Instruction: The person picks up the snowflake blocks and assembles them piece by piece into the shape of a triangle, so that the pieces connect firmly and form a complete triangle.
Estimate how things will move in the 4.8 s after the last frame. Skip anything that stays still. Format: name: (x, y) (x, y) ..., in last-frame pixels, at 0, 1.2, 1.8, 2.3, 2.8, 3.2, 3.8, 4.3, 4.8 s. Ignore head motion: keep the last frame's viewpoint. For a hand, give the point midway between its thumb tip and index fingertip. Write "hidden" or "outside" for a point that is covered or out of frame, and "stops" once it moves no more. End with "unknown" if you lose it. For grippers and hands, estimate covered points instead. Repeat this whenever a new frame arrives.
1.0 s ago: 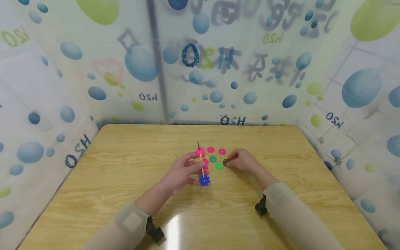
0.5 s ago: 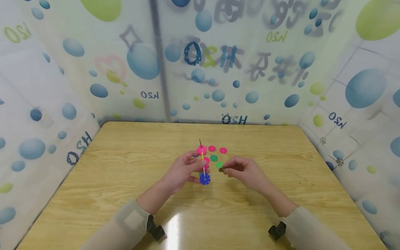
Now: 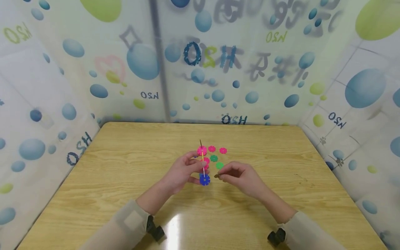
brown snowflake block: (217, 176) (211, 173) (210, 174) (208, 175) (208, 175) (211, 172) (212, 173) (209, 171) (209, 172)
left hand: (201, 157) (201, 154) (202, 153) (201, 155) (203, 155) (203, 155) (206, 169) (200, 168) (200, 168)
right hand: (216, 175) (210, 174) (208, 175) (207, 176) (205, 177) (208, 174) (210, 174) (223, 155) (219, 151)

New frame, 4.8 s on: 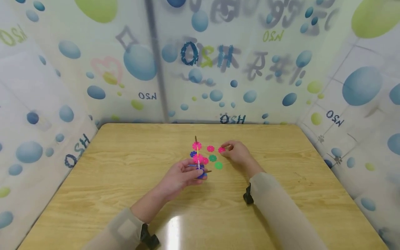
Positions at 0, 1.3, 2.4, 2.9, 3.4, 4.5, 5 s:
pink snowflake block: (222, 150) (216, 174) (213, 174) (212, 175) (210, 173) stops
right hand: (218, 151) (213, 172) (209, 170) (210, 169) (217, 157) (219, 169) (217, 172)

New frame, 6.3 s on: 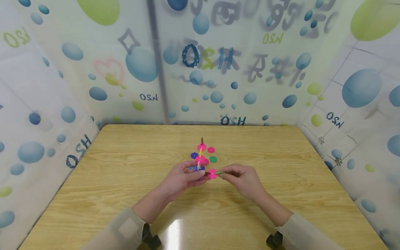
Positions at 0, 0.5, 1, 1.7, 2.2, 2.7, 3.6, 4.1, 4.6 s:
multicolored snowflake block assembly: (199, 162) (195, 160) (192, 159) (191, 158) (192, 158) (195, 160) stops
brown snowflake block: (206, 174) (201, 170) (199, 169) (198, 169) (199, 169) (202, 170) stops
pink snowflake block: (212, 174) (207, 172) (204, 170) (204, 170) (205, 170) (208, 171) stops
light green snowflake block: (219, 173) (215, 172) (212, 171) (211, 171) (212, 171) (216, 172) stops
teal green snowflake block: (213, 159) (213, 159) (213, 159) (214, 161) (219, 166) (226, 170) (225, 171) stops
brown snowflake block: (202, 141) (198, 137) (194, 138) (195, 137) (195, 137) (198, 137) stops
left hand: (200, 169) (195, 165) (191, 163) (191, 162) (192, 163) (197, 164) stops
right hand: (215, 174) (214, 172) (216, 163) (212, 161) (216, 165) (223, 168) (221, 170) stops

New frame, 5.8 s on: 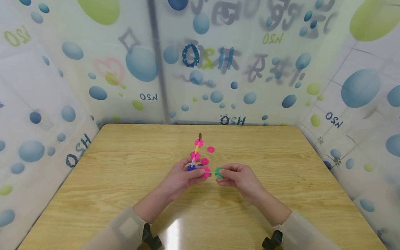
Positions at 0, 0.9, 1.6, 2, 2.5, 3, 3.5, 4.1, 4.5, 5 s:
multicolored snowflake block assembly: (194, 160) (194, 158) (193, 159) (184, 153) (183, 152) (185, 153) stops
pink snowflake block: (206, 172) (203, 169) (203, 169) (196, 166) (193, 163) (196, 164) (198, 166) stops
light green snowflake block: (212, 173) (209, 174) (210, 173) (202, 166) (201, 164) (202, 166) stops
teal green snowflake block: (219, 173) (215, 176) (215, 174) (208, 167) (207, 165) (209, 167) stops
light blue snowflake block: (203, 176) (203, 176) (203, 176) (203, 176) (203, 176) (216, 180) (224, 177) (223, 171) (221, 168) (220, 168)
brown snowflake block: (200, 136) (203, 136) (203, 137) (192, 131) (188, 130) (191, 131) stops
left hand: (199, 164) (200, 164) (200, 163) (190, 157) (183, 151) (181, 151) (187, 154) (194, 158) stops
right hand: (215, 172) (212, 174) (211, 174) (216, 164) (203, 173) (213, 180) (219, 178) (220, 173) (218, 171) (217, 170)

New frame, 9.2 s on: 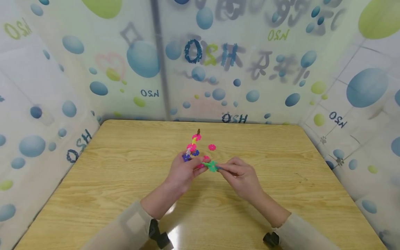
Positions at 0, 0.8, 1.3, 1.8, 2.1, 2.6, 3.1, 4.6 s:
multicolored snowflake block assembly: (190, 151) (189, 151) (189, 154) (202, 166) (203, 171) (199, 178) (197, 180) (193, 175)
brown snowflake block: hidden hidden (190, 166) (199, 180) (200, 183) (198, 192) (198, 194) (197, 187)
pink snowflake block: (201, 166) (198, 164) (196, 168) (205, 184) (206, 188) (204, 197) (206, 199) (205, 190)
light green snowflake block: (207, 165) (205, 167) (202, 173) (210, 190) (213, 194) (211, 204) (213, 204) (213, 191)
teal green snowflake block: (212, 167) (212, 168) (209, 175) (217, 195) (220, 199) (217, 209) (221, 209) (220, 194)
light blue snowflake block: (219, 168) (217, 170) (217, 179) (224, 201) (228, 206) (225, 217) (230, 215) (228, 196)
brown snowflake block: (199, 132) (200, 128) (201, 133) (219, 150) (221, 154) (216, 157) (221, 150) (206, 158)
left hand: (199, 157) (194, 153) (187, 153) (199, 164) (201, 168) (210, 164) (207, 162) (200, 157)
right hand: (215, 169) (213, 172) (218, 166) (216, 147) (217, 154) (211, 159) (215, 151) (214, 156)

